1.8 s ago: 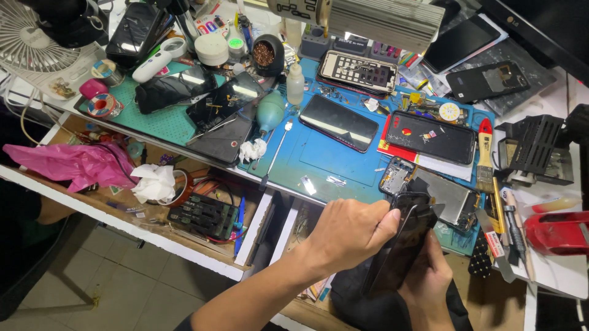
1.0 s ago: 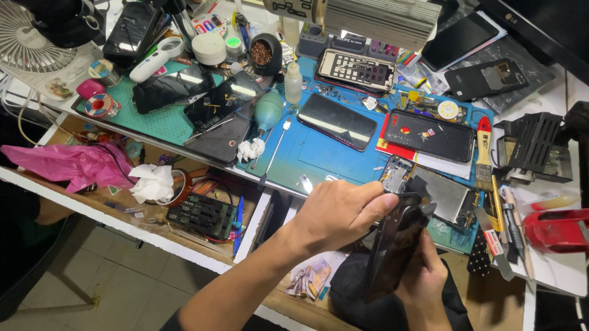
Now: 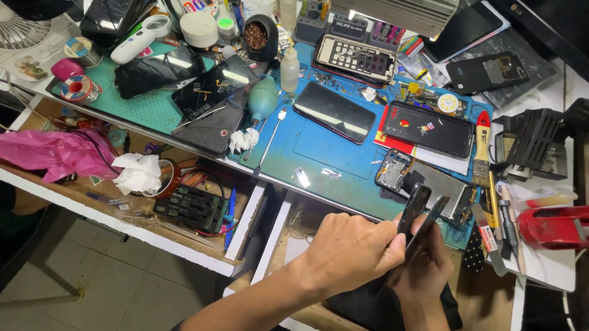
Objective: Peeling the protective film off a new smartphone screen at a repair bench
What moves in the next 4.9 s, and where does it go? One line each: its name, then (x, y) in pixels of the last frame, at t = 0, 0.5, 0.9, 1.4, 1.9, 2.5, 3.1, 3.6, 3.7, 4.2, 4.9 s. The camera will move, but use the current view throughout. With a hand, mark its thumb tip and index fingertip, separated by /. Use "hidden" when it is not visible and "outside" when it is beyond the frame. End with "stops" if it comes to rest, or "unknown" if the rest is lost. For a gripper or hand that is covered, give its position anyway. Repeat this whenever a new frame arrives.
black smartphone with loose gold-logo screen: (414, 234) (414, 230) (402, 229) (403, 231) (418, 231) (421, 233) (425, 234) (430, 232) (432, 232) (436, 230) (427, 232)
left hand: (396, 236)/(382, 240) (401, 235)/(370, 240) (394, 233)/(389, 226) (403, 215)/(399, 218) (385, 258)/(361, 266) (393, 244)/(386, 239) (390, 250)/(367, 256) (383, 267)/(360, 276) (385, 266)/(363, 275) (383, 269)/(361, 273) (386, 239)/(363, 248)
right hand: (436, 226)/(416, 236) (437, 226)/(415, 230) (427, 223)/(405, 203) (417, 223)/(401, 227) (443, 230)/(413, 212) (446, 229)/(409, 216) (450, 229)/(411, 218) (457, 229)/(427, 213) (457, 230)/(427, 212) (463, 231)/(432, 212) (448, 230)/(415, 215)

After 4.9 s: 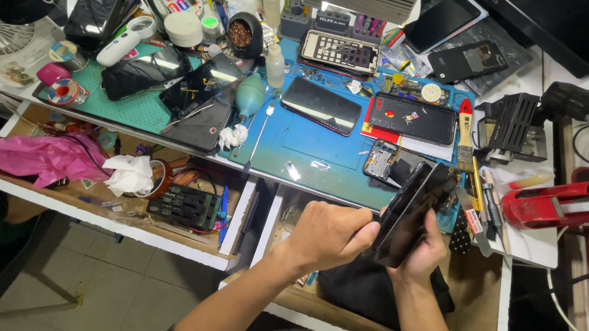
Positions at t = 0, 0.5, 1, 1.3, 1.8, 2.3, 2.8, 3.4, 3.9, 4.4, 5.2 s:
black smartphone with loose gold-logo screen: (412, 215) (413, 213) (416, 217) (406, 227) (417, 223) (417, 231) (407, 232) (388, 225) (391, 224) (392, 223) (400, 227)
left hand: (372, 223)/(351, 233) (366, 220)/(347, 228) (371, 258)/(346, 266) (366, 268)/(339, 267) (359, 251)/(338, 259) (387, 222)/(394, 205) (398, 232)/(400, 210) (364, 209)/(342, 220) (373, 210)/(351, 215) (371, 215)/(348, 218) (363, 216)/(374, 227)
right hand: (433, 213)/(402, 201) (436, 210)/(413, 196) (441, 214)/(412, 199) (427, 213)/(413, 223) (430, 210)/(413, 209) (426, 215)/(407, 213) (424, 216)/(408, 226) (405, 218)/(387, 206) (409, 218)/(389, 202) (411, 218)/(393, 203) (420, 214)/(402, 224)

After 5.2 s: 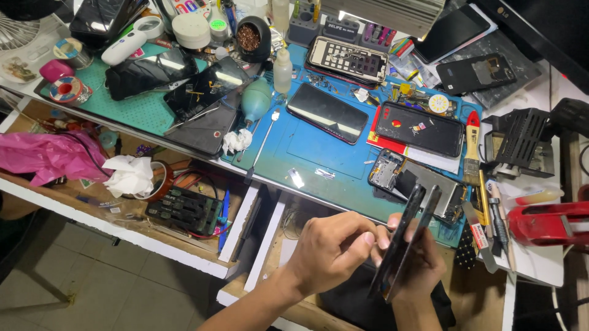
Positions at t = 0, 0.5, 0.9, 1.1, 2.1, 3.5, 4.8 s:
black smartphone with loose gold-logo screen: (405, 243) (429, 254) (426, 254) (421, 250) (387, 235) (374, 231) (346, 213)
left hand: (369, 232)/(380, 245) (415, 267)/(422, 237) (420, 269)/(422, 245) (411, 265)/(414, 232) (368, 229)/(369, 218) (370, 227)/(371, 225) (337, 209)/(345, 188)
right hand: (426, 231)/(407, 240) (430, 293)/(411, 305) (426, 303)/(406, 314) (425, 280)/(404, 289) (404, 224)/(390, 216) (382, 222)/(366, 221) (373, 235)/(375, 204)

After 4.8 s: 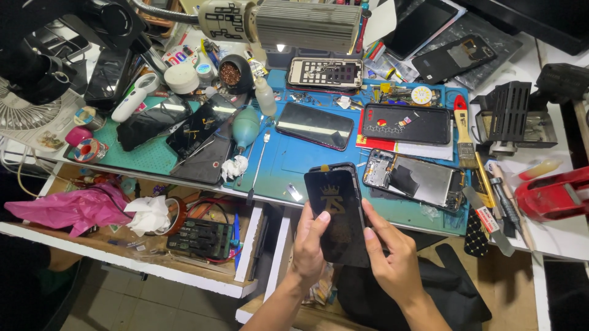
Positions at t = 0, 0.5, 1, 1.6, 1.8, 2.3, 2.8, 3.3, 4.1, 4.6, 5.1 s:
black smartphone with loose gold-logo screen: (338, 216) (335, 215) (345, 232) (351, 235) (352, 236) (353, 234) (357, 239) (357, 242) (331, 220) (326, 216) (349, 232)
left hand: (327, 214)/(334, 193) (326, 213)/(331, 192) (330, 220)/(345, 205) (338, 225)/(354, 209) (340, 229)/(352, 209) (342, 227)/(354, 210) (345, 231)/(358, 216) (343, 232)/(356, 215) (321, 215)/(328, 191) (319, 214)/(322, 189) (337, 227)/(348, 210)
right hand: (368, 233)/(365, 203) (364, 234)/(363, 204) (371, 246)/(373, 215) (374, 238)/(387, 254) (375, 233)/(394, 254) (377, 228)/(394, 250) (386, 221)/(401, 247) (386, 222)/(402, 248) (358, 236)/(361, 209) (356, 235)/(355, 208) (382, 224)/(377, 212)

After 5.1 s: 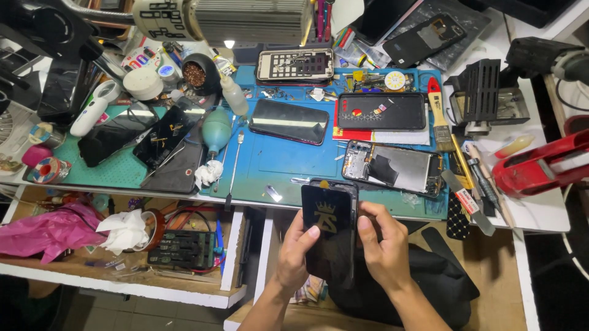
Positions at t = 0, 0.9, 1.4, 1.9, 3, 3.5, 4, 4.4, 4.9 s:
black smartphone with loose gold-logo screen: (329, 232) (347, 242) (338, 240) (310, 226) (305, 213) (299, 210) (327, 224) (307, 215) (270, 207)
left hand: (317, 228)/(327, 208) (331, 244)/(342, 234) (325, 234)/(336, 216) (295, 215)/(303, 220) (292, 212)/(294, 189) (287, 212)/(294, 191) (320, 225)/(330, 212) (298, 217)/(309, 201) (253, 208)/(274, 203)
right hand: (362, 220)/(357, 208) (387, 214)/(392, 237) (391, 210)/(368, 224) (361, 227)/(352, 240) (353, 224)/(349, 243) (340, 238)/(339, 236) (345, 224)/(346, 236) (370, 222)/(353, 205) (356, 226)/(348, 214)

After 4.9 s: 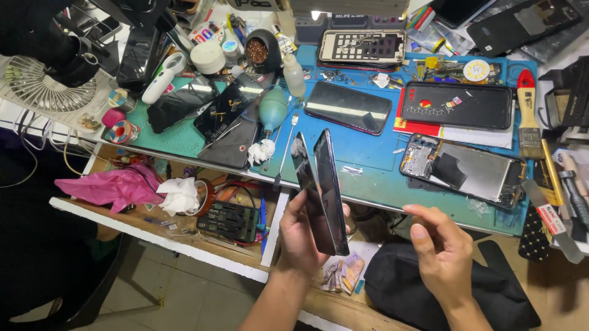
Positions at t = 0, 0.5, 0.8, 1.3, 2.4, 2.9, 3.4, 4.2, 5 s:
black smartphone with loose gold-logo screen: (322, 193) (328, 197) (328, 198) (325, 200) (346, 193) (348, 192) (349, 192) (340, 186) (343, 184)
left hand: (305, 191)/(327, 189) (314, 193)/(326, 201) (314, 195)/(326, 203) (315, 195)/(325, 205) (339, 201)/(347, 192) (343, 201)/(356, 188) (344, 196)/(354, 188) (333, 186)/(340, 170) (335, 184)/(343, 168)
right hand: (415, 227)/(406, 212) (402, 236)/(397, 225) (400, 236)/(395, 227) (401, 236)/(394, 226) (388, 237)/(396, 255) (391, 234)/(408, 253) (391, 235)/(406, 255) (381, 234)/(390, 251) (387, 229)/(399, 253)

